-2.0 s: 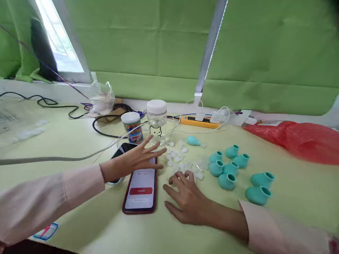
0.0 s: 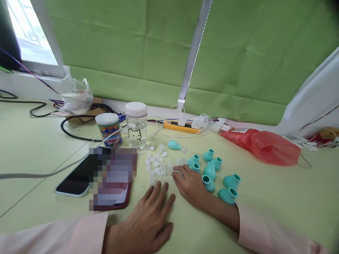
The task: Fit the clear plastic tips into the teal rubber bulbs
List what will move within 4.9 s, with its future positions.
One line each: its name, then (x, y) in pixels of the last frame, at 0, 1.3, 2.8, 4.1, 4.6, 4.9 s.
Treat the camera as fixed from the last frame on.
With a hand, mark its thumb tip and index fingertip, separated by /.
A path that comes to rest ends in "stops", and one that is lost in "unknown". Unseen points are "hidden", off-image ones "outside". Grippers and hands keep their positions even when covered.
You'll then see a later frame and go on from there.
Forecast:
clear plastic tip: hidden (172, 182) (173, 182) (173, 182) (171, 186) (170, 188)
left hand: (168, 224)/(175, 196) (153, 190)/(163, 184) (153, 183)/(155, 181) (148, 185)/(162, 178) (164, 185)/(167, 177) (167, 185)/(164, 176)
right hand: (179, 177)/(174, 177) (173, 186)/(174, 177) (173, 186)/(173, 177) (172, 187)/(173, 177) (172, 189)/(170, 180) (171, 191)/(170, 183)

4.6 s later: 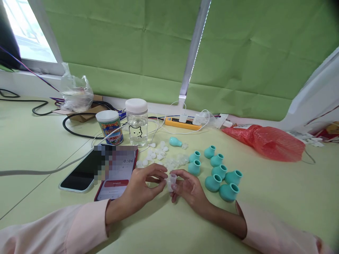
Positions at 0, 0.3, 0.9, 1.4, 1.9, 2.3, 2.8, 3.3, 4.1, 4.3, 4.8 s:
teal rubber bulb: (194, 168) (194, 168) (194, 168) (194, 168) (194, 168) (194, 168) (194, 168) (192, 169) (173, 189) (176, 192) (178, 198)
clear plastic tip: (172, 182) (170, 184) (172, 181) (172, 184) (171, 184) (171, 189) (169, 186) (166, 180) (165, 181) (166, 182) (166, 188)
left hand: (165, 181)/(168, 173) (168, 182)/(165, 173) (163, 194)/(175, 175) (161, 182)/(162, 171) (158, 191)/(172, 182) (168, 194)/(171, 185) (167, 191)/(165, 193) (163, 185)/(165, 184) (160, 184)/(164, 183) (162, 184)/(165, 187) (167, 188)/(162, 200)
right hand: (173, 185)/(171, 177) (172, 187)/(171, 179) (173, 183)/(174, 178) (173, 186)/(174, 180) (173, 188)/(174, 180) (169, 198)/(169, 186) (179, 179)/(178, 165) (198, 166)/(194, 167) (170, 198)/(168, 184) (171, 195)/(166, 181) (172, 200)/(170, 193)

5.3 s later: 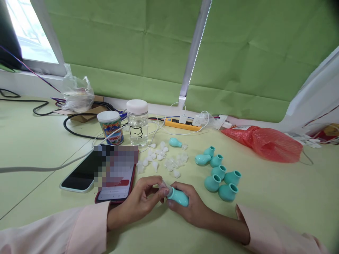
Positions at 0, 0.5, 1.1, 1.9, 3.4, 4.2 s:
teal rubber bulb: (179, 197) (181, 202) (181, 202) (174, 195) (155, 205) (154, 205)
clear plastic tip: (166, 188) (166, 189) (166, 190) (162, 184) (165, 197) (164, 192)
white cone nozzle: (176, 174) (176, 174) (176, 174) hidden (173, 192) (172, 187)
left hand: (170, 190)/(169, 200) (170, 191)/(167, 202) (171, 192)/(168, 203) (163, 186)/(165, 196) (169, 205)/(175, 198) (170, 195)/(166, 207)
right hand: (167, 203)/(167, 202) (169, 205)/(167, 206) (171, 203)/(169, 206) (178, 180)/(168, 183) (175, 196)/(171, 189) (174, 192)/(173, 186)

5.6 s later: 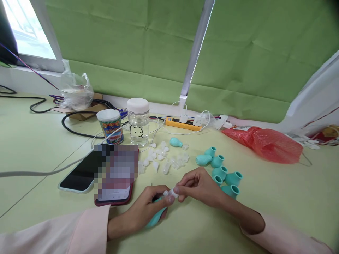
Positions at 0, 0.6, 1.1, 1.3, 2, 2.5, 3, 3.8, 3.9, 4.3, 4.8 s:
teal rubber bulb: (156, 214) (156, 214) (156, 211) (155, 213) (198, 150) stops
clear plastic tip: (168, 195) (169, 198) (165, 195) (165, 198) (204, 144) (202, 142) stops
white cone nozzle: (174, 192) (175, 196) (172, 190) (172, 194) (207, 141) (205, 138) stops
clear plastic tip: hidden hidden hidden hidden hidden hidden hidden (177, 164) (177, 164) (170, 182) (170, 187)
left hand: (176, 196)/(173, 209) (178, 196)/(175, 215) (175, 196)/(174, 213) (173, 199)/(176, 206) (166, 205)/(179, 186) (166, 208)/(175, 186) (149, 193)/(158, 189) (165, 209)/(169, 217) (167, 206)/(174, 215) (166, 189)/(165, 193) (165, 187)/(155, 190)
right hand: (174, 195)/(173, 193) (178, 198)/(173, 196) (170, 192)/(167, 191) (172, 195)/(167, 193) (208, 138)/(206, 141) (205, 141)/(204, 135) (209, 142)/(208, 144) (186, 169)/(176, 169) (184, 169)/(176, 169) (171, 186)/(171, 179) (170, 192)/(168, 183)

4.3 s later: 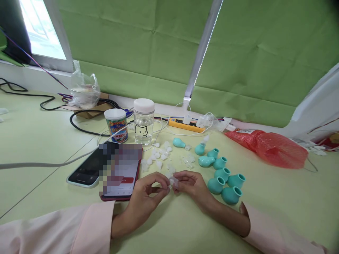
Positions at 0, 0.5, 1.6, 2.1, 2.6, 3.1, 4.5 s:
clear plastic tip: (173, 181) (172, 186) (170, 185) (170, 185) (170, 186) (169, 188) (167, 183)
left hand: (169, 188)/(168, 192) (168, 185)/(158, 188) (167, 185)/(162, 181) (171, 189)/(168, 183) (172, 190)/(168, 184) (174, 188)/(170, 185) (173, 185)/(170, 188)
right hand: (173, 186)/(173, 178) (172, 191)/(171, 183) (171, 191)/(170, 184) (173, 190)/(171, 182) (172, 192)/(171, 183) (173, 190)/(170, 184) (192, 168)/(188, 159)

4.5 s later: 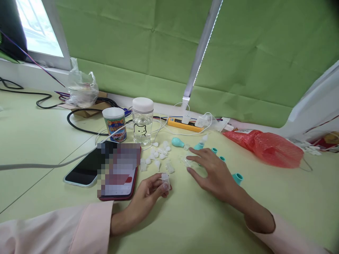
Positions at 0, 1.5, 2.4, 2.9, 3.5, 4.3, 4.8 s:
teal rubber bulb: hidden (181, 178) (179, 197) (179, 193) (180, 195) (177, 203) (180, 208)
clear plastic tip: (165, 182) (164, 184) (161, 191) (162, 192) (160, 191) (162, 193) (164, 196)
left hand: (172, 184)/(169, 187) (162, 176)/(159, 194) (162, 185)/(155, 199) (166, 187)/(155, 200) (161, 183)/(153, 198) (164, 186)/(155, 197) (165, 187)/(155, 200)
right hand: (190, 167)/(186, 159) (184, 186)/(185, 170) (172, 198)/(170, 191) (164, 206)/(170, 190) (174, 211)/(174, 186) (167, 219)/(166, 196) (177, 220)/(173, 208)

